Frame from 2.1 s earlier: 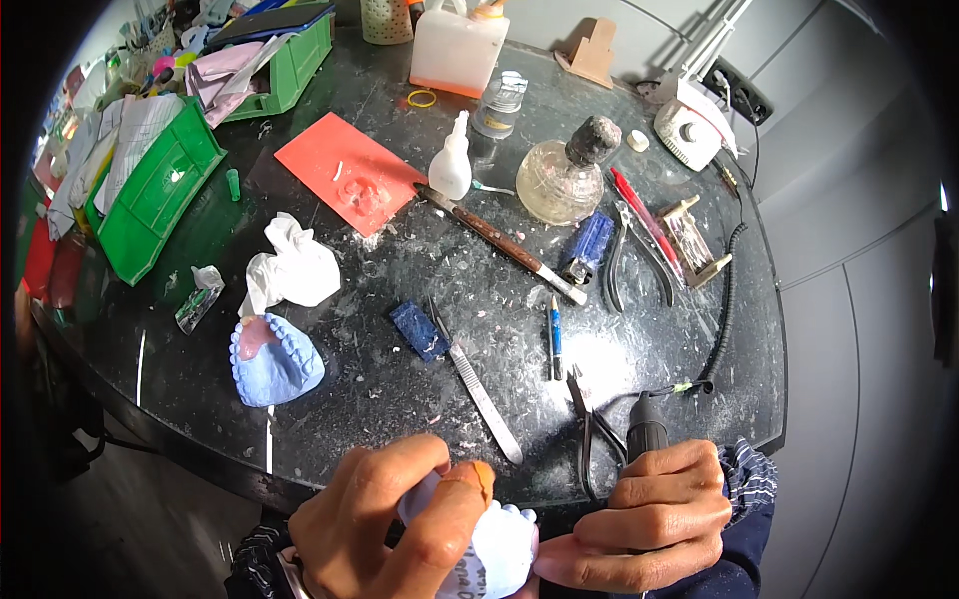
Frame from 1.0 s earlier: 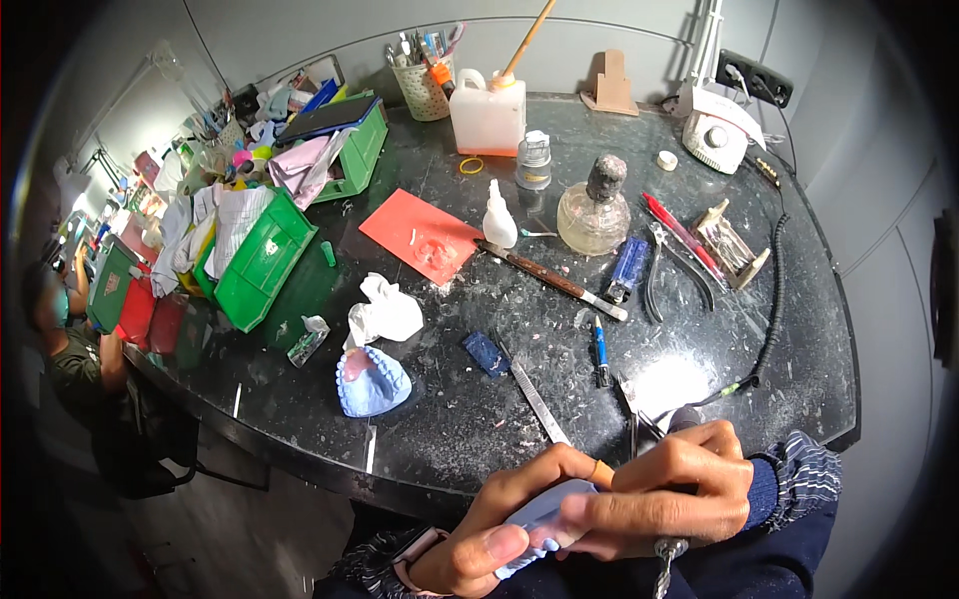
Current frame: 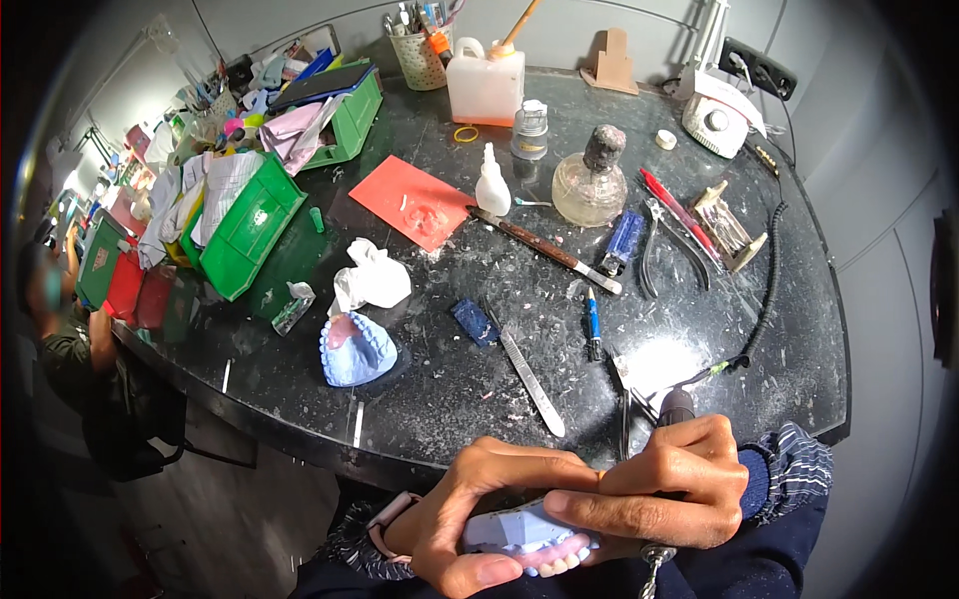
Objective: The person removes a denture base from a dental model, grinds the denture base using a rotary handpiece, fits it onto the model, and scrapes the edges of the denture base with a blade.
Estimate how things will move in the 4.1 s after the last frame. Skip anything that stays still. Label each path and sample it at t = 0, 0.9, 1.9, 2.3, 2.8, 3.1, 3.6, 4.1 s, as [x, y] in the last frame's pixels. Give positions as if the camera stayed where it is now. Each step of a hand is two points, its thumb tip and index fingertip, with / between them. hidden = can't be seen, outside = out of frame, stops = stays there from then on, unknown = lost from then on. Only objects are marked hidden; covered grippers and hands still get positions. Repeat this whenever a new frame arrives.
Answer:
blue dental model with pink denture: [527, 539] [527, 543] [555, 515] [544, 524] [534, 529] [538, 515] stops
black rotary handpiece: [670, 464] [664, 441] [669, 435] [668, 435] [669, 437] [657, 432] [644, 430] [664, 433]
left hand: [492, 578]/[588, 483] [545, 572]/[565, 494] [551, 537]/[531, 464] [546, 531]/[525, 478] [534, 546]/[530, 498] [545, 545]/[512, 511] [546, 555]/[510, 532] [547, 560]/[512, 465]
right hand: [569, 525]/[560, 498] [546, 534]/[539, 496] [580, 512]/[581, 465] [586, 507]/[575, 473] [567, 509]/[567, 464] [569, 504]/[580, 496] [588, 490]/[568, 509] [584, 488]/[568, 454]

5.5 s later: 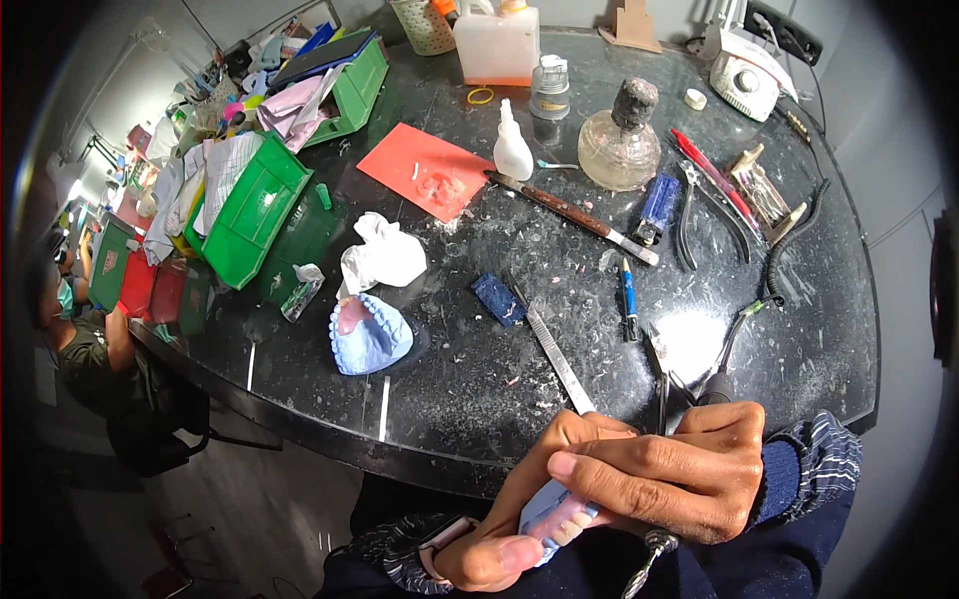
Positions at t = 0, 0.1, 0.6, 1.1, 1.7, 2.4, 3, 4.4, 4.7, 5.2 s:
blue dental model with pink denture: [554, 520] [553, 515] [570, 528] [593, 533] [532, 504] [513, 504] [514, 505] [513, 508] [520, 505] [540, 510]
black rotary handpiece: [697, 446] [696, 443] [701, 433] [702, 437] [750, 423] [748, 432] [745, 427] [757, 429] stops
left hand: [523, 540]/[608, 428] [525, 550]/[602, 436] [533, 541]/[617, 424] [561, 566]/[624, 425] [553, 540]/[475, 386] [521, 543]/[400, 412] [532, 546]/[415, 419] [569, 536]/[373, 410] [553, 531]/[386, 401] [572, 555]/[451, 422]
right hand: [584, 497]/[569, 457] [582, 494]/[566, 454] [600, 505]/[579, 480] [605, 516]/[577, 485] [642, 496]/[695, 464] [580, 512]/[688, 475] [585, 514]/[682, 477] [649, 484]/[690, 469] [594, 492]/[688, 476] [587, 514]/[687, 482]

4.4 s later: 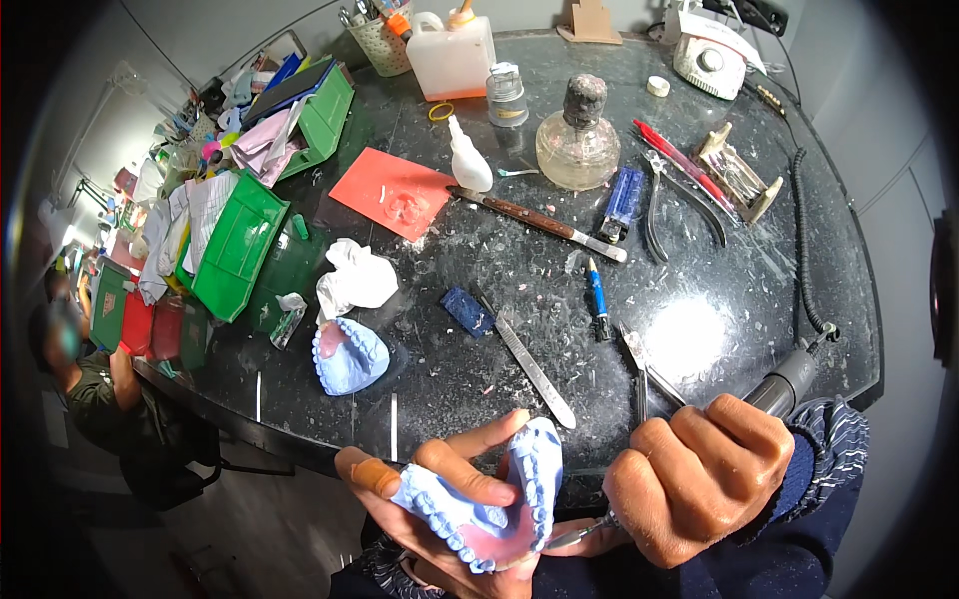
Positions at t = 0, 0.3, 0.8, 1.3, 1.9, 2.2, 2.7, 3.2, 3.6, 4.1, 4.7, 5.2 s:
blue dental model with pink denture: [485, 515] [495, 512] [510, 517] [513, 516] [516, 514] [499, 513] [496, 501] [520, 518] [556, 525] [574, 525] [538, 537] [529, 557]
black rotary handpiece: [740, 425] [747, 424] [742, 422] [744, 419] [742, 420] [742, 418] [737, 407] [689, 469] [687, 481] [692, 473] [690, 447] [665, 425]
left hand: [541, 543]/[352, 427] [530, 537]/[363, 418] [546, 560]/[420, 435] [533, 565]/[409, 416] [525, 551]/[402, 407] [528, 546]/[405, 449] [557, 551]/[384, 433] [551, 574]/[464, 463] [562, 564]/[487, 507] [580, 568]/[549, 532] [569, 551]/[512, 543] [545, 570]/[517, 591]
right hand: [631, 487]/[667, 471] [569, 498]/[666, 479] [564, 519]/[664, 486] [649, 497]/[671, 483] [616, 497]/[673, 483] [640, 491]/[668, 476] [588, 498]/[666, 477] [591, 506]/[551, 491] [586, 526]/[574, 479] [594, 530]/[586, 505] [614, 521]/[575, 528] [567, 533]/[565, 550]

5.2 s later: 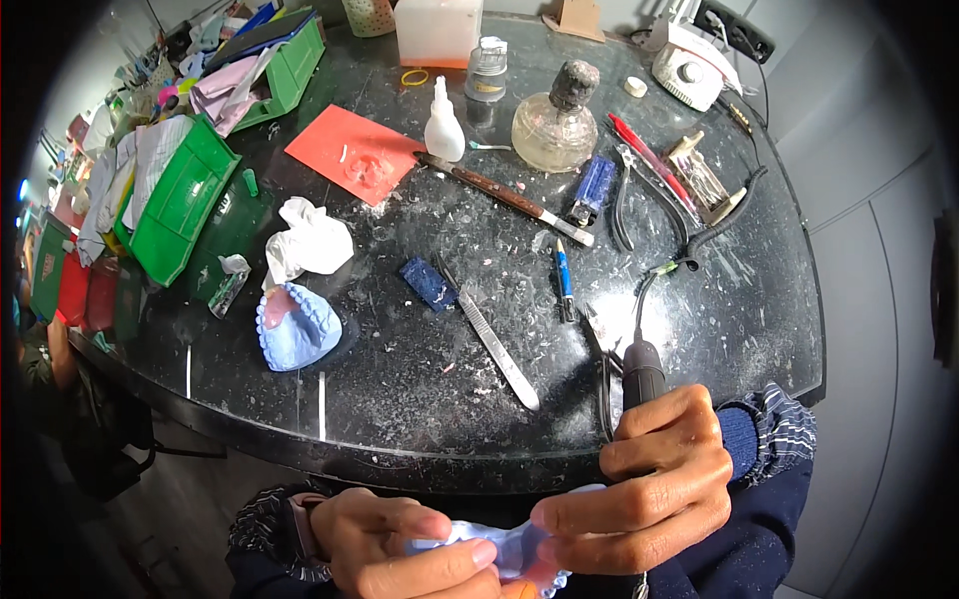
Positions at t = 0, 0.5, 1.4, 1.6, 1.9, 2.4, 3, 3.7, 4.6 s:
blue dental model with pink denture: [512, 547] [518, 537] [522, 540] [509, 526] [512, 527] [499, 510] stops
left hand: [528, 558]/[502, 584] [535, 550]/[525, 579] [504, 546]/[464, 534] outside/[380, 413] outside/[457, 407] [412, 401]/[530, 436] [356, 476]/[475, 375] [507, 567]/[390, 390] [492, 579]/[427, 410]
right hand: [552, 518]/[553, 535] [568, 521]/[545, 544] [570, 525]/[544, 536] [571, 501]/[556, 528] [572, 503]/[552, 533] [545, 497]/[498, 529] [554, 494]/[505, 528] [545, 494]/[502, 532] [544, 491]/[502, 520]

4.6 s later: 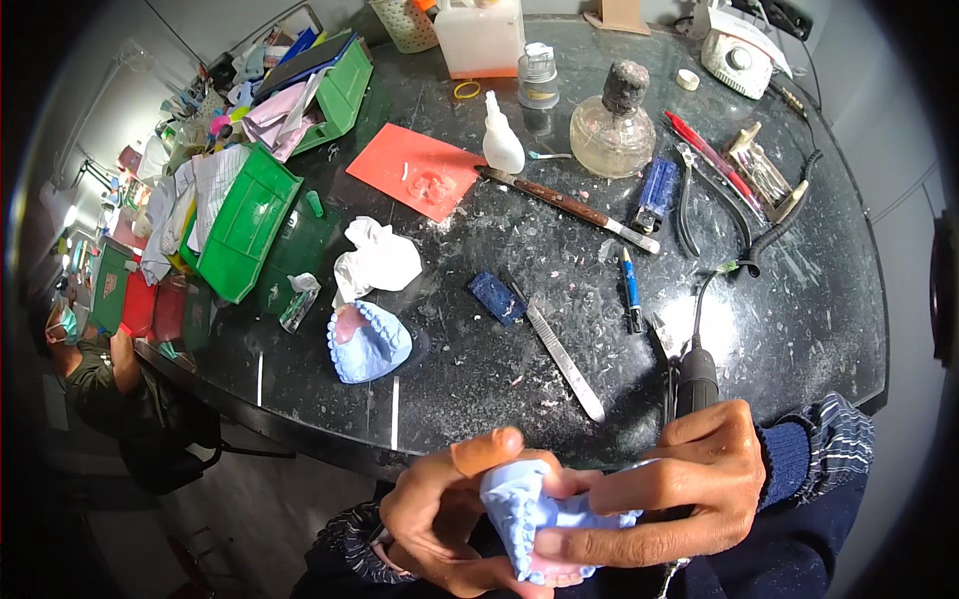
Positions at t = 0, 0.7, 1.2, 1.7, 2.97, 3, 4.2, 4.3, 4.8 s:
blue dental model with pink denture: [545, 518] [569, 535] [577, 529] [571, 537] [593, 553] [592, 554] [572, 567] [577, 571] [593, 576]
black rotary handpiece: [695, 407] [698, 418] [697, 430] [703, 423] [702, 427] [702, 427] [706, 423] [707, 420] [698, 427]
left hand: [533, 587]/[488, 424] [578, 581]/[487, 593] [577, 581]/outside [576, 597]/outside outside outside outside/[558, 515] [584, 590]/[556, 488] [646, 550]/outside
right hand: [597, 505]/[551, 531] [621, 524]/[601, 561] [618, 562]/[609, 571] [623, 530]/[616, 568] [631, 529]/[645, 543] [628, 527]/[636, 550] [611, 533]/[614, 557] [615, 526]/[614, 548] [638, 529]/[613, 551]

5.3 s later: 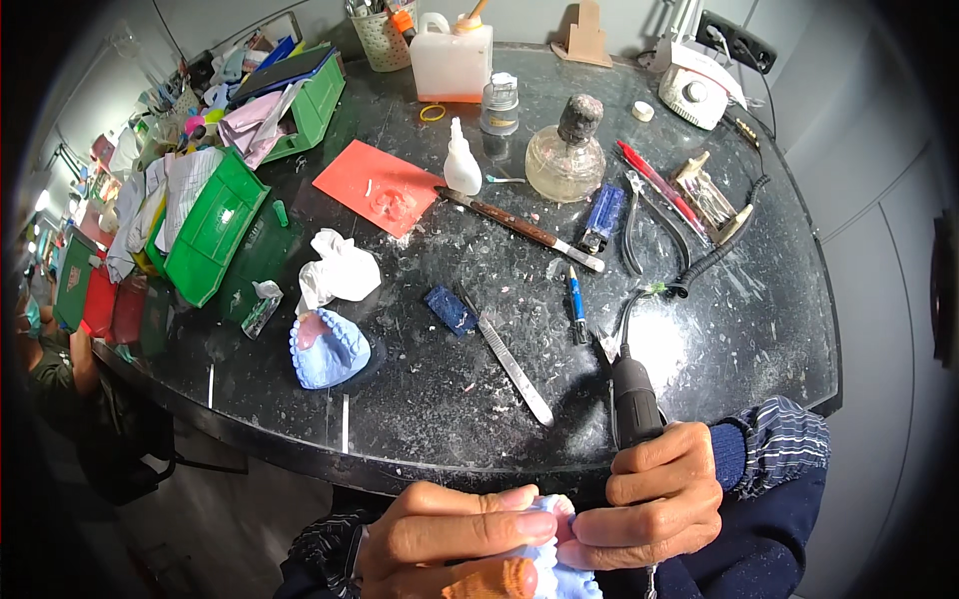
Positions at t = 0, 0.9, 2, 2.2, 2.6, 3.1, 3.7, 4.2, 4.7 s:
blue dental model with pink denture: [551, 557] [519, 565] [501, 560] [504, 561] [478, 567] [515, 507] [572, 470] [540, 311] [490, 417]
black rotary handpiece: [641, 425] [635, 416] [635, 411] [636, 410] [652, 409] [764, 122] [727, 196] stops
left hand: [542, 567]/[478, 544] [487, 556]/[507, 515] [430, 560]/[470, 472] [403, 487]/[382, 418] outside/[432, 441] [533, 588]/[441, 421] [601, 505]/[504, 463] [563, 397]/[479, 299] [512, 451]/[526, 331]
right hand: [580, 514]/[564, 541] [556, 548]/[558, 543] [570, 527]/[538, 522] [567, 525]/[535, 521] [567, 558]/[612, 443] [749, 126]/[758, 128] [660, 124]/[676, 129] [570, 307]/[537, 276] [519, 425]/[491, 362]

